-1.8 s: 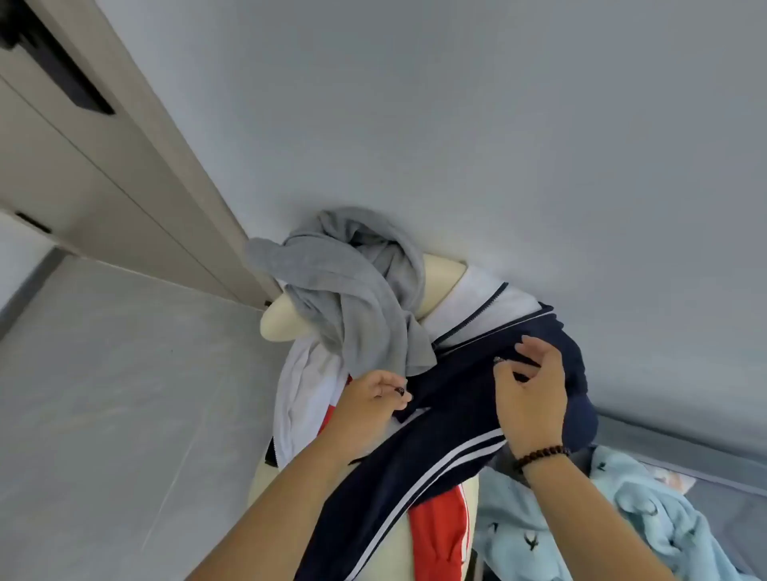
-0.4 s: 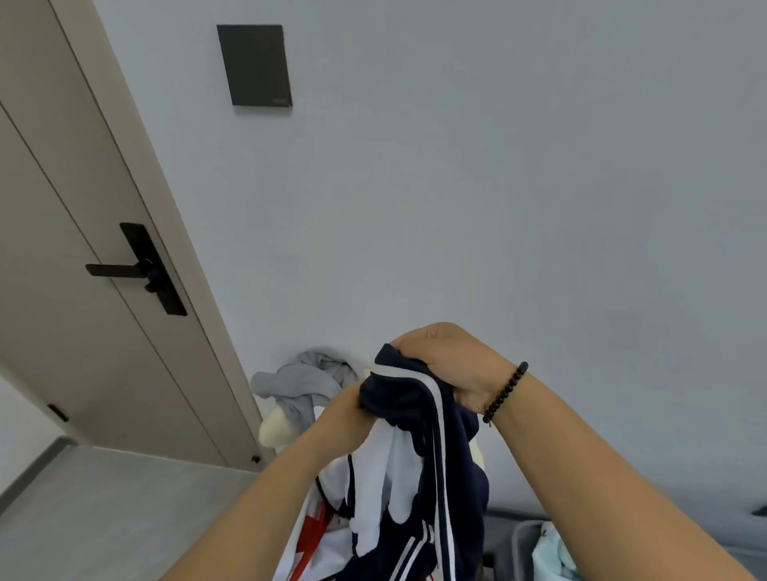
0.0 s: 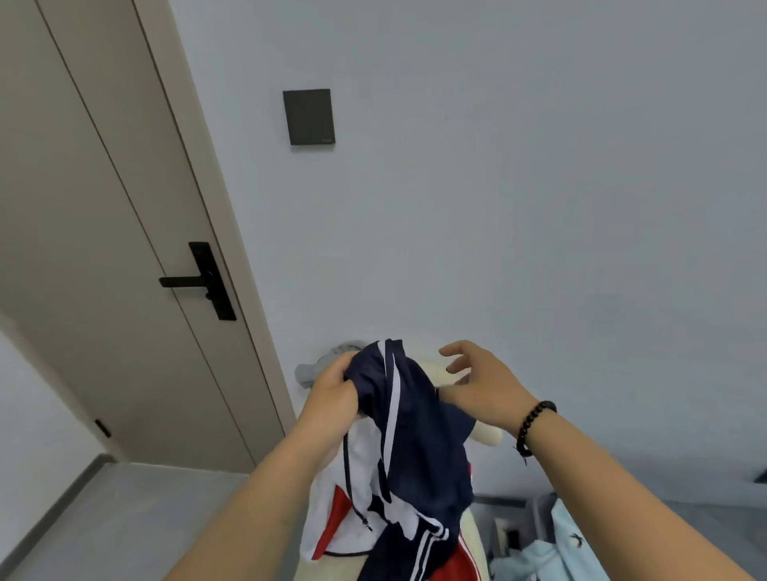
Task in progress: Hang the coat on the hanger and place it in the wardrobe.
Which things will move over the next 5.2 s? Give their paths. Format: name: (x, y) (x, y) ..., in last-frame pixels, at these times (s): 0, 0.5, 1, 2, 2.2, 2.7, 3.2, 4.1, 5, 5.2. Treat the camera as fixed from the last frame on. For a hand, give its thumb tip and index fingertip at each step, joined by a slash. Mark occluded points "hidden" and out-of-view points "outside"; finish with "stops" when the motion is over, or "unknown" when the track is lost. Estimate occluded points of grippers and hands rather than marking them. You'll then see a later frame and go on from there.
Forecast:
navy and white zip jacket: (401, 455) outside outside hidden hidden hidden hidden hidden hidden hidden
left hand: (372, 376)/(387, 355) (212, 456)/(236, 430) outside unknown
right hand: (437, 391)/(437, 355) (348, 481)/(370, 514) (254, 502)/(250, 509) unknown

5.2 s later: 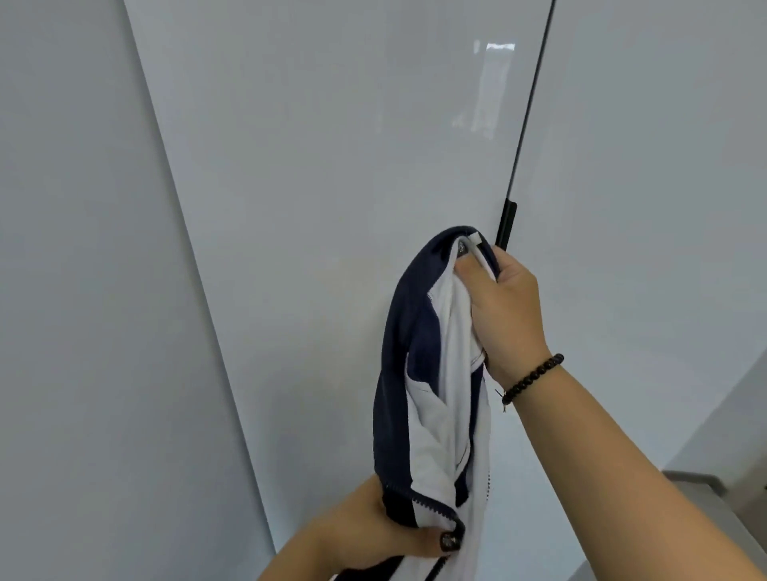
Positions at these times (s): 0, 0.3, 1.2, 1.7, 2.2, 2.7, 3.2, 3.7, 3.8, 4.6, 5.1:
navy and white zip jacket: (434, 395) (380, 422) (430, 476) outside outside outside outside outside outside (570, 516) (579, 572)
white wardrobe door with black handle: (641, 264) (641, 264) (673, 299) (741, 346) outside outside outside outside stops
plain white wardrobe door: (330, 252) (330, 252) (330, 252) (330, 252) (330, 252) (330, 252) (330, 252) (330, 252) (330, 252) (353, 267) (340, 278)
left hand: (448, 520)/(430, 445) (388, 445)/(386, 417) (446, 405)/(429, 386) (558, 483)/(506, 478) outside outside outside outside outside (458, 365)/(456, 344) (467, 400)/(465, 385)
right hand: (458, 251)/(449, 262) (490, 334)/(505, 312) (504, 392)/(512, 382) (641, 529)/(662, 544) outside outside outside outside outside (588, 492)/(620, 462) (588, 533)/(613, 495)

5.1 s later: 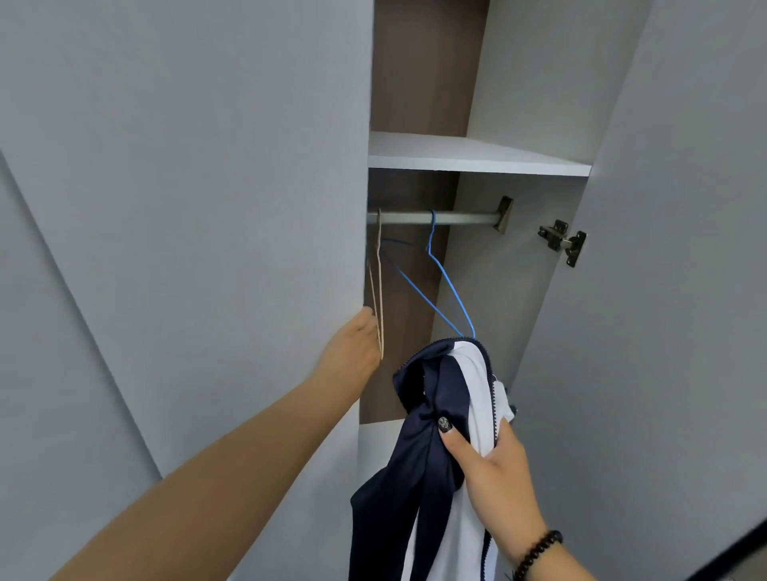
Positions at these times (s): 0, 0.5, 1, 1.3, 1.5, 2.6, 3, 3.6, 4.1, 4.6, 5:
navy and white zip jacket: (437, 455) outside outside outside outside outside outside (521, 535) (477, 429) (414, 346) (395, 332)
plain white wardrobe door: (228, 264) (189, 317) (66, 374) (5, 350) outside outside stops
left hand: (359, 357)/(358, 347) (292, 472)/(300, 438) outside outside outside outside outside (444, 432)/(458, 459) (449, 326)/(463, 338) (436, 307)/(431, 275) (396, 288)/(397, 295)
right hand: (441, 425)/(459, 397) (479, 567)/(485, 509) outside outside outside outside outside (540, 497)/(534, 441) (484, 409)/(503, 348) (439, 309)/(439, 308) (418, 292)/(421, 292)

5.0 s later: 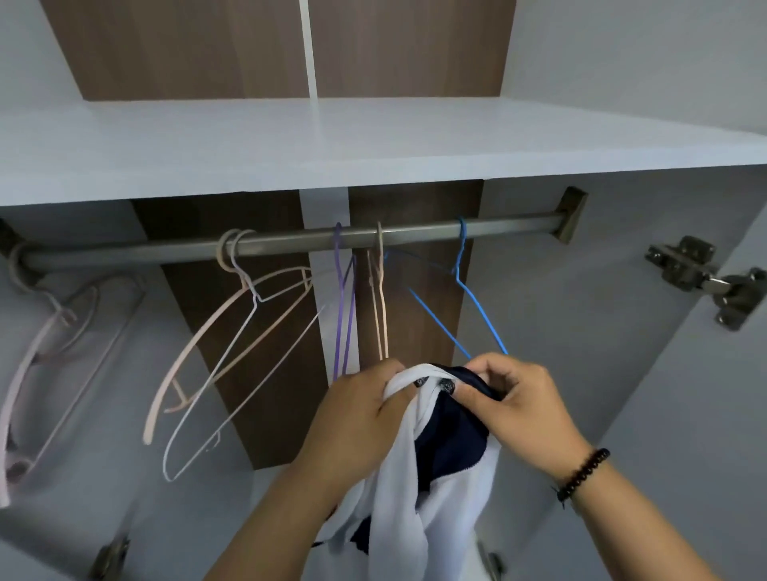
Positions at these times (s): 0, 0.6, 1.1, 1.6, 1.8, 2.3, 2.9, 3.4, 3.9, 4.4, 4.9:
navy and white zip jacket: (413, 473) (431, 400) (412, 452) outside outside outside hidden hidden hidden hidden hidden
blue hanger: (455, 305) (465, 323) (469, 319) (531, 412) (562, 509) outside hidden hidden hidden hidden hidden
left hand: (411, 381)/(414, 396) (419, 329)/(427, 341) (387, 357)/(398, 370) (346, 439)/(353, 460) (310, 543)/(300, 576) outside unknown
right hand: (449, 385)/(456, 389) (449, 283)/(461, 285) (461, 263)/(459, 280) (527, 356)/(522, 392) (560, 448)/(564, 491) outside unknown

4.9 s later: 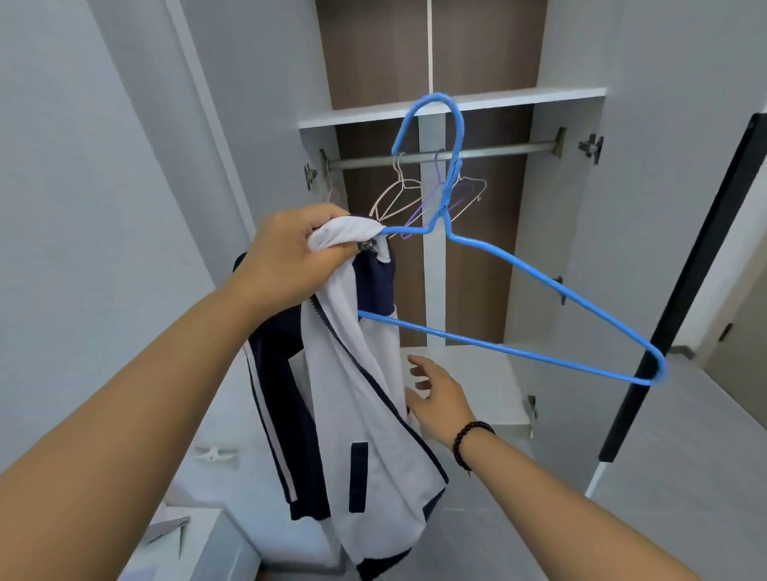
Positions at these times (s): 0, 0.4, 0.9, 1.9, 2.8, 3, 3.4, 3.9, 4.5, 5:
navy and white zip jacket: (348, 401) (352, 413) (393, 441) (413, 407) (506, 341) (518, 322) (519, 282) (514, 247) (519, 218) (504, 223)
blue hanger: (449, 281) (399, 289) (395, 347) (431, 313) (513, 259) (522, 248) (520, 217) (521, 189) (518, 165) (504, 173)
left hand: (359, 242)/(367, 232) (317, 249)/(325, 241) (333, 313)/(322, 321) (392, 331)/(383, 341) (456, 269)/(452, 271) (469, 262)/(464, 264) (495, 224)/(491, 230) (487, 206)/(495, 202) (498, 196)/(483, 198) (480, 209)/(476, 209)
right hand: (401, 385)/(408, 354) (432, 408)/(430, 409) (538, 378)/(547, 395) (453, 315)/(480, 310) (561, 276)/(561, 270) (565, 258)/(549, 247) (541, 224)/(531, 231) (549, 192)/(553, 205) (539, 162)/(544, 172) (514, 189)/(524, 186)

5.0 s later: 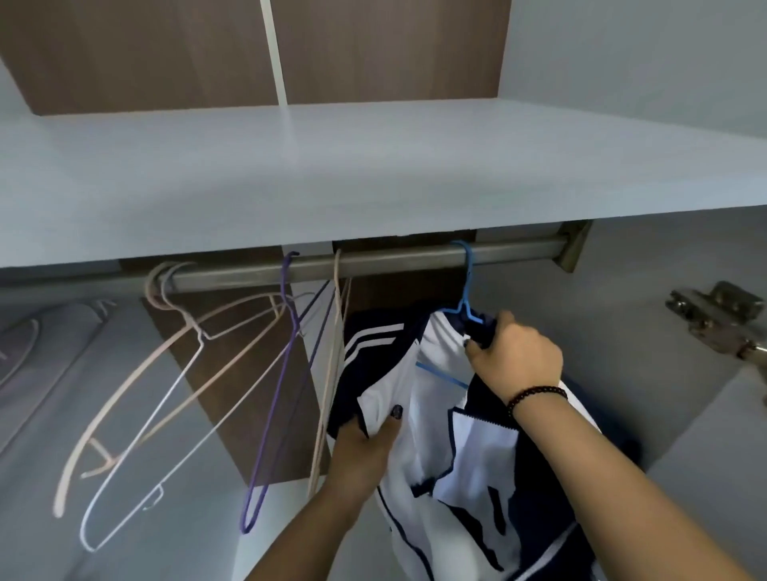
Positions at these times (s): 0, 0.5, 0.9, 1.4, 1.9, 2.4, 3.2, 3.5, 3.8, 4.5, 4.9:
navy and white zip jacket: (461, 449) (446, 477) (446, 553) outside outside hidden hidden hidden hidden hidden hidden
blue hanger: (458, 329) (473, 357) stops
left hand: (401, 407)/(392, 395) (363, 539)/(368, 528) outside outside outside unknown
right hand: (475, 336)/(499, 337) (536, 445)/(550, 385) outside outside unknown

